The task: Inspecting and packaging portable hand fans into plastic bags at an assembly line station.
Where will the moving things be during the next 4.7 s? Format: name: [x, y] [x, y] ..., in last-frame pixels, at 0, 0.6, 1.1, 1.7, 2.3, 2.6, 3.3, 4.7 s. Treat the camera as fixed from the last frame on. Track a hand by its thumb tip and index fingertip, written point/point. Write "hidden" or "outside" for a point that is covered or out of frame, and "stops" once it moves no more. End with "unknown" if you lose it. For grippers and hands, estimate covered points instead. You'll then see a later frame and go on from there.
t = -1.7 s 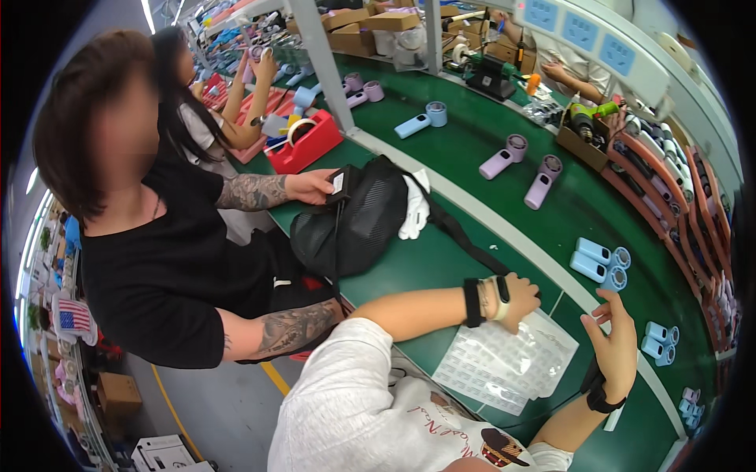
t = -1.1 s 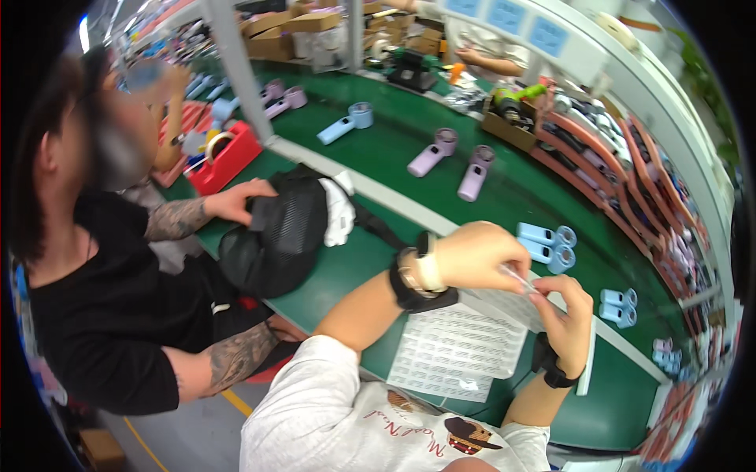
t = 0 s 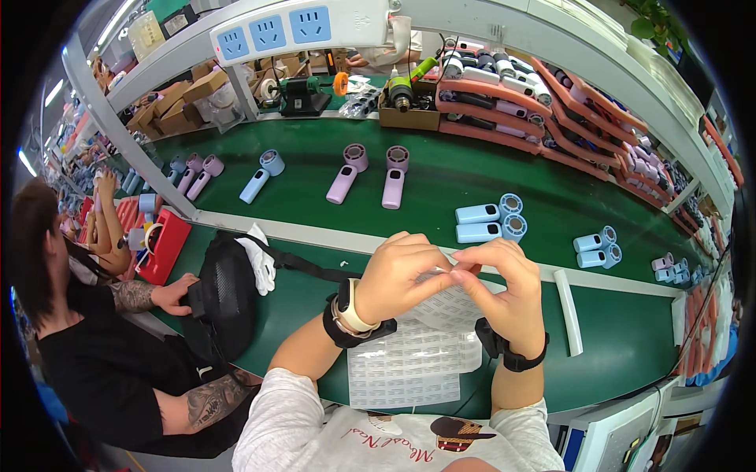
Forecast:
clear label sheet: [446, 302] [448, 313] [438, 328] stops
pair of purple hand fans: [371, 175] [371, 175] [371, 175] [399, 176] [413, 185] [367, 204] [360, 204] [386, 238]
left hand: [452, 282]/[444, 273] [452, 281]/[436, 273] [371, 251]/[368, 226] [423, 181]/[394, 173] [399, 171]/[429, 174] [317, 195]/[372, 182] [289, 209]/[360, 198] [384, 188]/[378, 166]
right hand: [459, 274]/[466, 261] [488, 251]/[503, 223] [474, 323]/[471, 278] [491, 296]/[501, 249] [470, 253]/[485, 201] [430, 263]/[447, 210] [422, 264]/[449, 219] [557, 236]/[560, 223]

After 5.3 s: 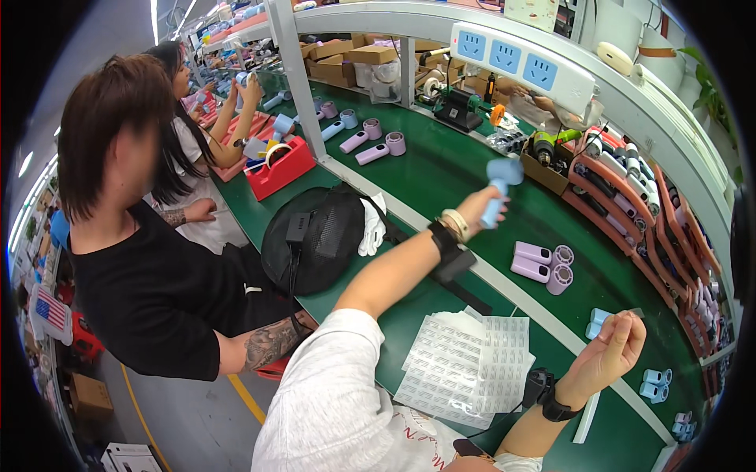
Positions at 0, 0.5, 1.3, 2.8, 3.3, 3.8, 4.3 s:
clear label sheet: [502, 363] [502, 363] [502, 363] [502, 363] [507, 374] [484, 358] [483, 357]
blue hand fan: [499, 191] [566, 216] [571, 228] [548, 253] stops
left hand: [495, 190]/[501, 198] [517, 208]/[564, 241] [516, 229]/[558, 247] [497, 314]/[516, 290] [500, 335]/[506, 323] [472, 325]/[466, 326] [474, 333]/[472, 333]
right hand: [625, 321]/[621, 317] [556, 312]/[559, 305] [519, 311]/[521, 308] [566, 315]/[578, 313] [548, 355]/[559, 348] [517, 365]/[518, 371] [521, 364]/[523, 365]

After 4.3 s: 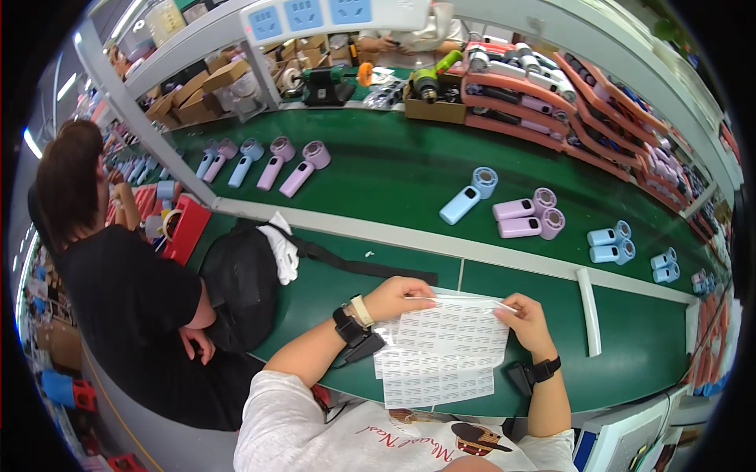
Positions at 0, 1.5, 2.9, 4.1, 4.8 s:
clear label sheet: [455, 323] [447, 332] [449, 338] [440, 324] [445, 333]
left hand: [433, 306]/[430, 306] [416, 313]/[410, 311] [442, 330]/[437, 324] [416, 307]/[415, 302] [423, 313]/[424, 310]
right hand: [497, 312]/[499, 311] [487, 320]/[489, 326] [474, 337]/[477, 330] [498, 316]/[496, 311] [494, 327]/[493, 315]

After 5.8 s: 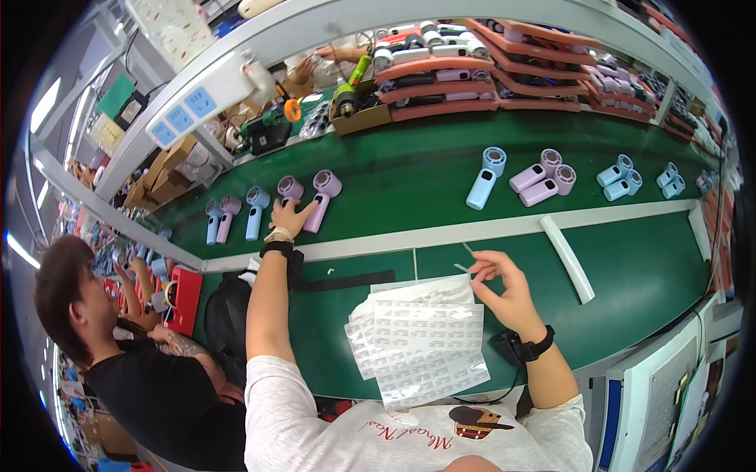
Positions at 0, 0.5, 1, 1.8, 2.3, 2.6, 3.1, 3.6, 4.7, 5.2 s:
clear label sheet: [428, 327] [428, 327] [428, 327] [428, 327] [428, 327] [428, 327] [428, 327] [428, 327] [401, 291] [412, 276]
pair of purple hand fans: [306, 198] [345, 186] [181, 283] [192, 260] [211, 252] [213, 252] [331, 203] [414, 188] [446, 187] [446, 187]
left hand: [314, 207]/[297, 203] [356, 196]/[338, 185] [272, 257]/[301, 195] [257, 281]/[300, 209] [257, 277]/[283, 216] [253, 285]/[278, 225] [333, 225]/[359, 182] [423, 207]/[415, 182] [368, 284]/[362, 278] [378, 265]/[375, 261]
right hand: [475, 285]/[475, 257] [474, 280]/[474, 254] [406, 274]/[408, 214] [390, 261]/[405, 215] [365, 296]/[366, 294] [362, 296]/[366, 294] [409, 254]/[446, 257] [480, 249]/[508, 256] [432, 284]/[430, 267] [437, 262]/[436, 248]

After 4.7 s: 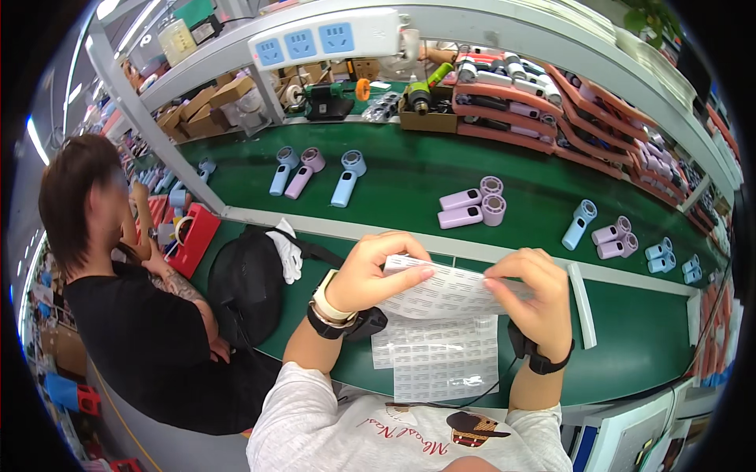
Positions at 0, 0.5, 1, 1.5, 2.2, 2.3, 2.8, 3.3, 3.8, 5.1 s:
clear label sheet: [439, 291] [455, 280] [456, 285] [449, 315] stops
blue and purple hand fan pair: [326, 176] [326, 176] [326, 176] [326, 176] [391, 168] [397, 168] [490, 158] [490, 175] [459, 165] [373, 159]
left hand: [430, 275]/[425, 268] [442, 260]/[438, 256] [440, 256]/[439, 250] [375, 189]/[353, 173] [393, 176]/[371, 169] [403, 183]/[378, 169] [396, 160]/[424, 154] [342, 232]/[390, 192] [356, 258]/[407, 219] [368, 228]/[412, 177]
right hand: [487, 291]/[493, 275] [499, 273]/[506, 260] [498, 279]/[505, 261] [534, 275]/[598, 220] [539, 256]/[608, 203] [533, 254]/[599, 201] [488, 251]/[533, 192] [457, 271]/[486, 207] [450, 266]/[494, 216] [438, 282]/[441, 271]

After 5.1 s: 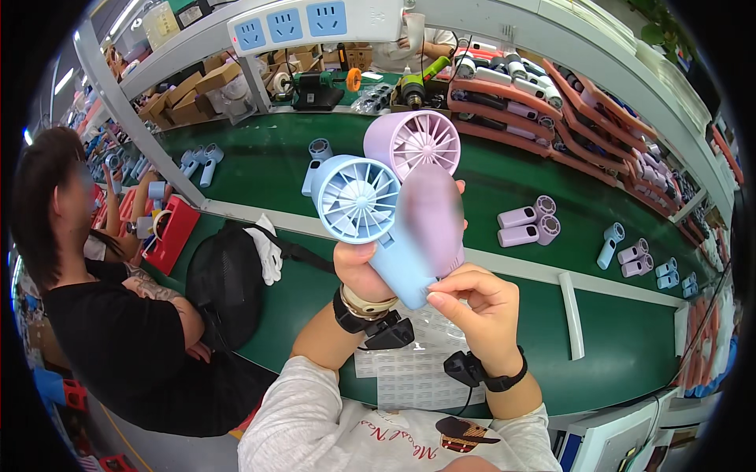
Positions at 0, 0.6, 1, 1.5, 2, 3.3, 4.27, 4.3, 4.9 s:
clear label sheet: [431, 333] [431, 333] [431, 333] [431, 333] [431, 333] [426, 320] [407, 328] stops
blue and purple hand fan pair: [398, 210] [411, 217] [431, 209] [451, 206] [466, 215] stops
blue hand fan: [315, 165] [315, 165] [315, 165] [315, 165] [315, 165] [315, 165] [400, 174] [403, 177] [410, 212]
left hand: [359, 246]/[412, 187] [372, 253]/[426, 186] [378, 232]/[435, 180] [436, 225]/[447, 199] [408, 298]/[418, 269] [410, 296]/[403, 288] [382, 168]/[412, 180] [382, 168]/[422, 183] [375, 209]/[432, 210]
right hand: [432, 300]/[435, 288] [432, 280]/[468, 276] [442, 301]/[465, 277] [474, 303]/[495, 268] [476, 294]/[499, 259] [444, 306]/[453, 299] [441, 288]/[451, 280] [436, 285]/[445, 277] [414, 283]/[416, 280]

